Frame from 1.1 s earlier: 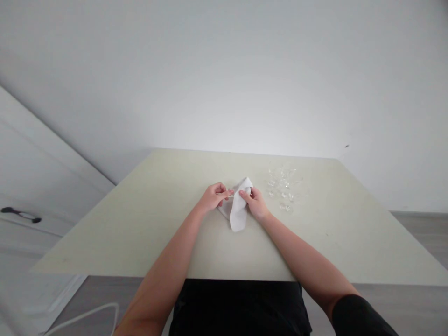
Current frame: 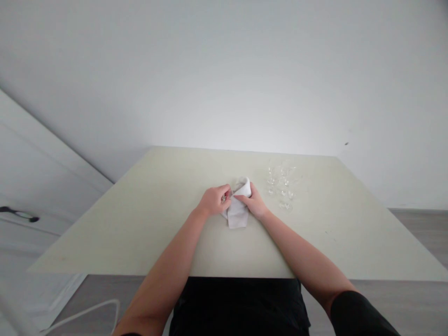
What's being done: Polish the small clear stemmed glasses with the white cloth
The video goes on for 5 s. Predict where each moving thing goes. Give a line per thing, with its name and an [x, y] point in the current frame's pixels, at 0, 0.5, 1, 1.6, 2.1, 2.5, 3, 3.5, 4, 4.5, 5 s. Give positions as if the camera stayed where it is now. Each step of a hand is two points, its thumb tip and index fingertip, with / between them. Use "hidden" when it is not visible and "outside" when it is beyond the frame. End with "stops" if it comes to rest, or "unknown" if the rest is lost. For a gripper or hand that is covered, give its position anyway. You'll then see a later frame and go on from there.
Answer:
white cloth: [238, 205] [237, 211] [237, 208] [234, 204] [231, 204] [233, 202] [237, 208] [241, 206] [238, 210] [242, 215] [244, 216]
small clear stemmed glass: [237, 189] [236, 190] [235, 189] [234, 193] [231, 195] [233, 193] [233, 192] [232, 191] [236, 194] [238, 197] [239, 199]
left hand: [227, 200]/[226, 199] [225, 187]/[225, 193] [228, 185]/[226, 188] [224, 181]/[226, 189] [222, 179]/[223, 191] [221, 180]/[221, 191] [220, 183]/[220, 195] [214, 177]/[210, 190] [226, 181]/[220, 194] stops
right hand: [236, 196]/[240, 185] [235, 199]/[239, 187] [238, 194]/[241, 186] [234, 203]/[238, 188] [230, 210]/[229, 200] [237, 196]/[233, 193] [243, 186]/[239, 191] [244, 187]/[247, 185] [238, 199]/[241, 196] stops

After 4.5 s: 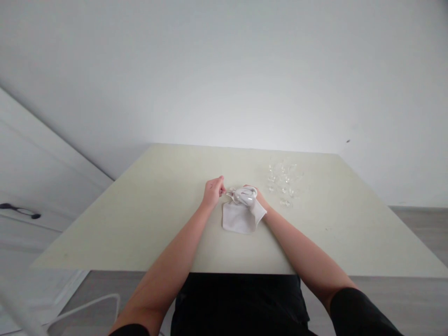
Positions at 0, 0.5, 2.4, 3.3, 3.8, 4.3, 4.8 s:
white cloth: [242, 213] [244, 213] [247, 199] [237, 214] [236, 214] [235, 215] [235, 217]
small clear stemmed glass: [239, 194] [239, 196] [250, 181] [231, 186] stops
left hand: [223, 177]/[220, 192] [224, 178]/[224, 193] [243, 189]/[237, 193] [236, 187]/[235, 178] stops
right hand: [238, 197]/[242, 196] [237, 199]/[242, 197] [245, 183]/[245, 188] [230, 200]/[235, 202] stops

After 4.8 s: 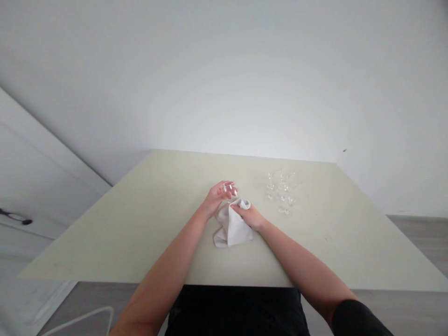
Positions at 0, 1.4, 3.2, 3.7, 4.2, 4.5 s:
white cloth: [233, 226] [230, 217] hidden hidden hidden [234, 212]
small clear stemmed glass: [229, 193] [223, 188] [271, 196] [273, 197] [273, 202] [273, 202]
left hand: [232, 194]/[234, 185] [229, 192]/[223, 175] [281, 206]/[273, 189] [280, 206]/[273, 190] [255, 190]/[250, 184] [240, 194]/[240, 191]
right hand: [230, 207]/[233, 211] [233, 201]/[231, 198] unknown

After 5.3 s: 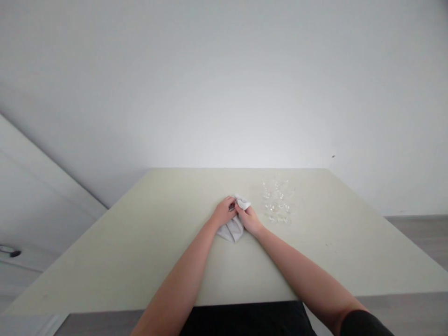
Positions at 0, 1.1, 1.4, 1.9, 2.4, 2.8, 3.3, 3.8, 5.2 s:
white cloth: [233, 225] [233, 223] [232, 223] [233, 223] [233, 223] [234, 227] [238, 233] [234, 225] [227, 227]
bunch of clear stemmed glasses: [275, 192] [275, 192] [275, 192] [275, 192] [275, 192] [275, 192] [276, 190] [261, 189] [188, 194]
left hand: [237, 208]/[236, 208] [231, 204]/[228, 206] [230, 202]/[228, 206] [231, 202]/[228, 205] [232, 202]/[229, 206] [242, 188]/[243, 185] [275, 181]/[285, 176] [261, 183]/[264, 181] [185, 183]/[188, 173]
right hand: [235, 205]/[232, 202] [236, 205]/[233, 203] [236, 205]/[233, 204] [235, 206]/[231, 203] [235, 206]/[232, 204] [234, 208]/[230, 203] [233, 209]/[229, 202] [232, 209]/[229, 204] [231, 213]/[229, 212]

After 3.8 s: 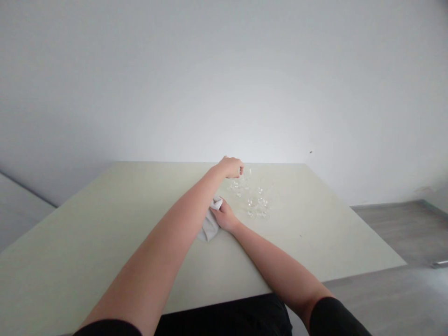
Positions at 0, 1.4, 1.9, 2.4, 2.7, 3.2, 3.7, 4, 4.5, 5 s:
white cloth: [209, 224] [202, 226] [207, 230] [212, 234] [203, 227] [204, 224] [204, 226] [203, 226] [204, 225] [209, 231]
bunch of clear stemmed glasses: [239, 185] [155, 192] stops
bunch of clear stemmed glasses: [260, 204] [260, 204] [260, 204] [251, 196] [207, 189] [126, 232] [120, 221] [122, 220] [122, 219] [118, 216]
left hand: [240, 178]/[243, 176] [150, 179]/[156, 167] [259, 193]/[272, 194] [248, 188]/[251, 192] [203, 190]/[206, 192] [119, 228]/[120, 231] [108, 216]/[113, 213] [118, 212]/[120, 210] [116, 211]/[122, 193] [210, 202]/[209, 205]
right hand: [207, 207]/[205, 201] [207, 211]/[205, 210] unknown

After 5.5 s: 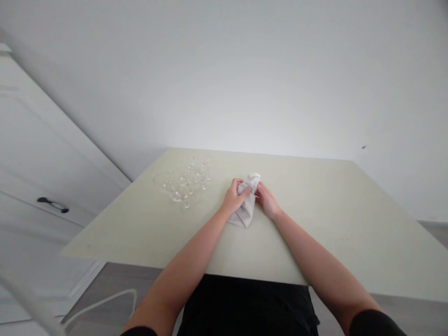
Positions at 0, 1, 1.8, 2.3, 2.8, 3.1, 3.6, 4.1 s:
white cloth: [244, 203] [250, 208] [250, 207] [250, 207] [249, 213] [255, 200] stops
left hand: [249, 189]/[244, 184] [246, 194]/[252, 190] [246, 193]/[251, 188] [245, 193]/[250, 189] [249, 194]/[250, 195] [254, 205]/[256, 204] [260, 211]/[259, 210] [264, 214]/[265, 213]
right hand: [256, 186]/[249, 184] [254, 188]/[253, 187] [257, 187]/[256, 186] [258, 186]/[257, 186] [249, 194]/[251, 198] [268, 200]/[265, 196] [266, 222]/[265, 214] [267, 220]/[270, 215]

